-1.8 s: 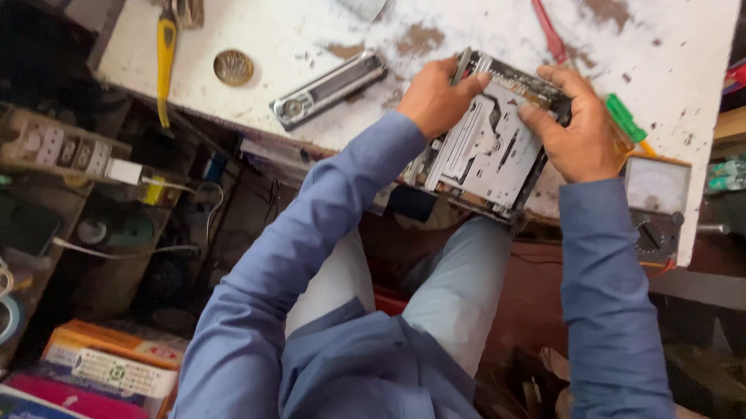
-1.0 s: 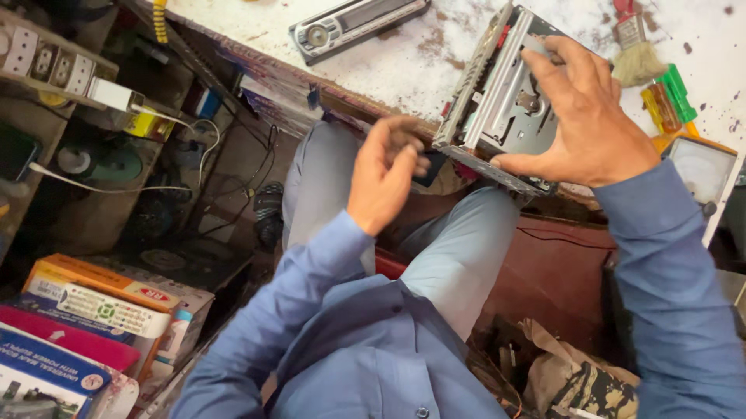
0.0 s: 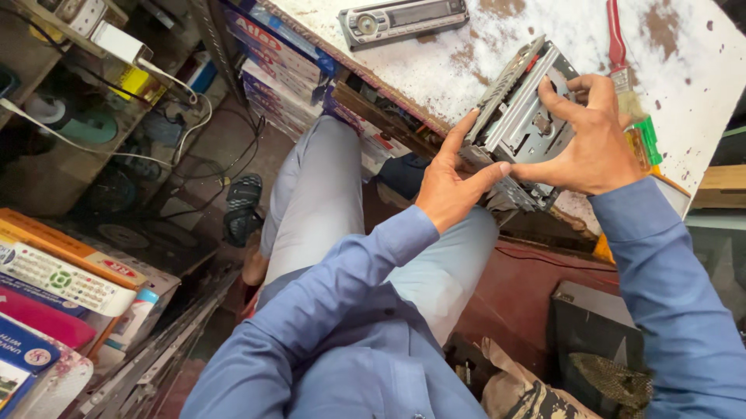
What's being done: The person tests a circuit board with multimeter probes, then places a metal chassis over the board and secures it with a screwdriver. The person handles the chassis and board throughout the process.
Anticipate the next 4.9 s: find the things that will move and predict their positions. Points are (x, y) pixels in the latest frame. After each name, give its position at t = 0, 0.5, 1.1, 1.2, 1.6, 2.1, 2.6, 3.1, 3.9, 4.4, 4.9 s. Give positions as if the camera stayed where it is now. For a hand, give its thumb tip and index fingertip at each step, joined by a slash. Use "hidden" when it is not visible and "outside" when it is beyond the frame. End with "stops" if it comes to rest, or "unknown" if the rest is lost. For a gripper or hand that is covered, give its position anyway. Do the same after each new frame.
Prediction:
metal car stereo chassis: (530, 126) (532, 123) (549, 133) (548, 132) (545, 129) (546, 129) (546, 140) (556, 148) (547, 150) (571, 169) (552, 181)
left hand: (505, 169)/(475, 111) (511, 164)/(482, 105) (557, 131)/(512, 77) (555, 132)/(512, 77) (550, 136)/(511, 81) (548, 140)/(513, 82) (520, 182)/(492, 125) (511, 149)/(489, 115) (534, 100)/(523, 64) (567, 147)/(573, 74) (525, 187)/(544, 122)
right hand: (518, 171)/(541, 90) (522, 171)/(541, 98) (565, 147)/(570, 83) (564, 148)/(569, 85) (555, 146)/(564, 86) (555, 151)/(559, 90) (523, 188)/(557, 112) (516, 205)/(555, 113) (514, 202)/(544, 112) (495, 217)/(536, 158) (487, 203)/(498, 186)

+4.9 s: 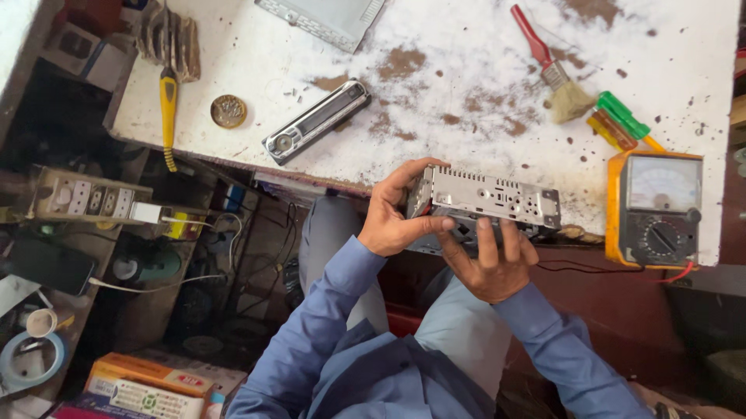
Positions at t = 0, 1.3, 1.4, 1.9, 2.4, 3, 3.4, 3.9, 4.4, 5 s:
metal car stereo chassis: (484, 207) (487, 138) (486, 135) (480, 143) (493, 165) (505, 136) (502, 138) (505, 152) (486, 169) (476, 172)
left hand: (450, 226)/(443, 165) (407, 207)/(442, 159) (416, 213)/(446, 160) (417, 223)/(440, 180) (453, 228)/(456, 162) (493, 186)/(491, 111) (494, 186)/(486, 117) (478, 207)/(482, 138) (449, 240)/(466, 197) (422, 236)/(451, 219)
right hand: (447, 240)/(442, 226) (472, 193)/(465, 133) (470, 196)/(466, 138) (478, 229)/(484, 186) (519, 214)/(523, 165) (515, 167)/(533, 109) (511, 164)/(530, 119) (527, 196)/(551, 115) (526, 218)/(536, 179) (508, 236)/(517, 204)

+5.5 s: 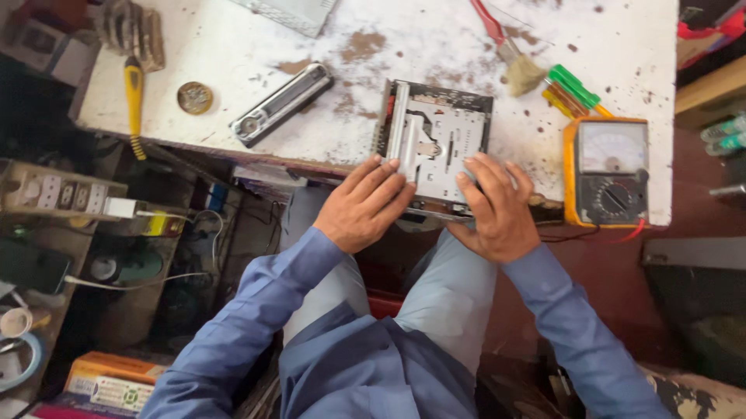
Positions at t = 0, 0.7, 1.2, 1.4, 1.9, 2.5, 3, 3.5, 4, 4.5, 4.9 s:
metal car stereo chassis: (434, 149) (440, 110) stops
orange-handled screwdriver: (569, 101) (569, 101) (559, 113) (554, 112) (542, 112) (523, 110) (513, 104) (521, 109) (542, 123) (450, 163) (445, 173)
left hand: (393, 205)/(411, 183) (402, 189)/(427, 160) (406, 178)/(431, 147) (401, 183)/(415, 152) (245, 157)/(237, 150) (253, 93)/(264, 96) (249, 80)/(247, 78) (259, 89)/(258, 89) (277, 107)/(281, 100) (376, 179)/(381, 175) (383, 188)/(387, 186)
right hand: (451, 224)/(461, 178) (530, 149)/(538, 135) (570, 119)/(577, 110) (564, 116)/(587, 111) (515, 60)/(506, 88) (564, 85)/(534, 109) (544, 95)/(525, 104) (526, 104)/(541, 89) (531, 123)/(585, 92) (438, 160)/(490, 132) (430, 175)/(481, 151)

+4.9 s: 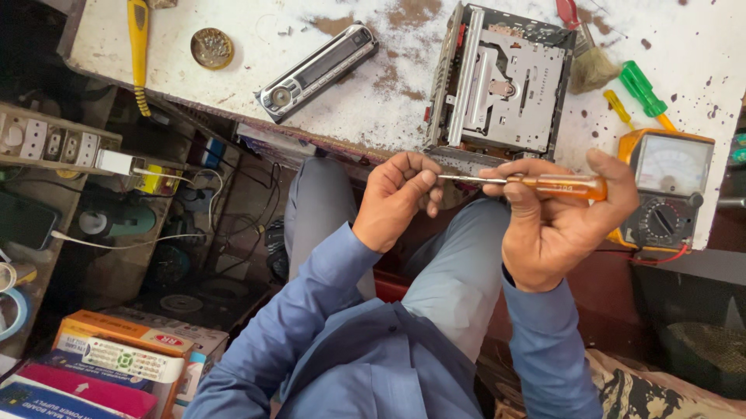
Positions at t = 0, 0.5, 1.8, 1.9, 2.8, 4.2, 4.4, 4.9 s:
metal car stereo chassis: (501, 86) (501, 86) (501, 86) (501, 86) (497, 90) (509, 103) stops
orange-handled screwdriver: (539, 184) (542, 204) (505, 278) (507, 277) (569, 253) (515, 248) (516, 251) (502, 247)
small screw: hidden hidden (480, 216) (482, 207) (575, 181) (503, 186) (500, 187) (482, 176)
left hand: (431, 175)/(436, 173) (443, 190)/(449, 188) (486, 231)/(492, 231) (495, 238)/(494, 240) (538, 177)/(541, 126) (501, 191)/(514, 146) (497, 191)/(513, 145) (486, 192)/(519, 145)
right hand: (516, 182)/(589, 163) (516, 199)/(601, 182) (495, 286)/(508, 269) (496, 284)/(509, 268) (560, 262)/(567, 255) (505, 251)/(513, 237) (504, 251)/(512, 237) (492, 248)/(500, 234)

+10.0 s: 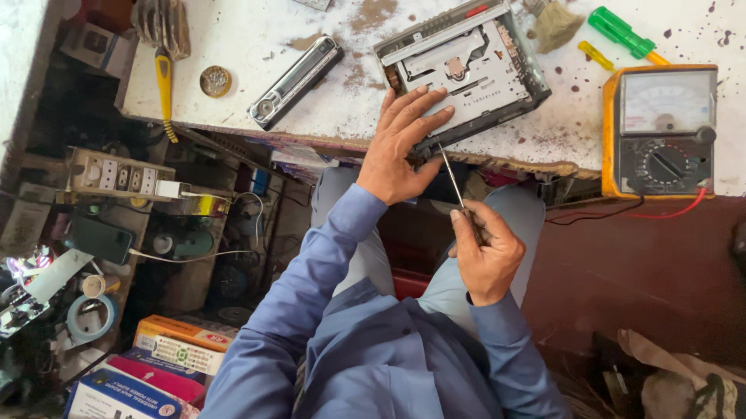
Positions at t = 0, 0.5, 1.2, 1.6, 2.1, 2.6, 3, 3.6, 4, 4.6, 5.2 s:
metal car stereo chassis: (463, 74) (458, 73) (460, 70) (455, 75) (457, 77) (457, 80) (459, 82) (450, 82) stops
orange-handled screwdriver: (466, 212) (489, 228) (518, 239) (475, 215) (465, 210) (463, 214) (461, 216) (453, 219) (443, 223) (441, 222) (438, 218)
small screw: (439, 144) (464, 154) (492, 163) (430, 132) (419, 130) (422, 138) (426, 144) hidden hidden hidden hidden
left hand: (437, 163)/(452, 111) (418, 165)/(444, 114) (408, 133)/(418, 65) (406, 140)/(417, 74) (412, 152)/(423, 84) (415, 156)/(429, 92) (418, 163)/(434, 102) (413, 171)/(434, 124) (409, 162)/(430, 121) (404, 191)/(403, 172) (422, 176)/(425, 176)
right hand: (456, 214)/(463, 202) (478, 232)/(488, 217) (503, 246)/(517, 226) (463, 219)/(471, 200) (452, 212)/(461, 195) (452, 213)/(464, 196) (453, 218)/(462, 202) (450, 221)/(448, 213) (452, 214)/(435, 217) (456, 208)/(431, 229) (447, 210)/(430, 228)

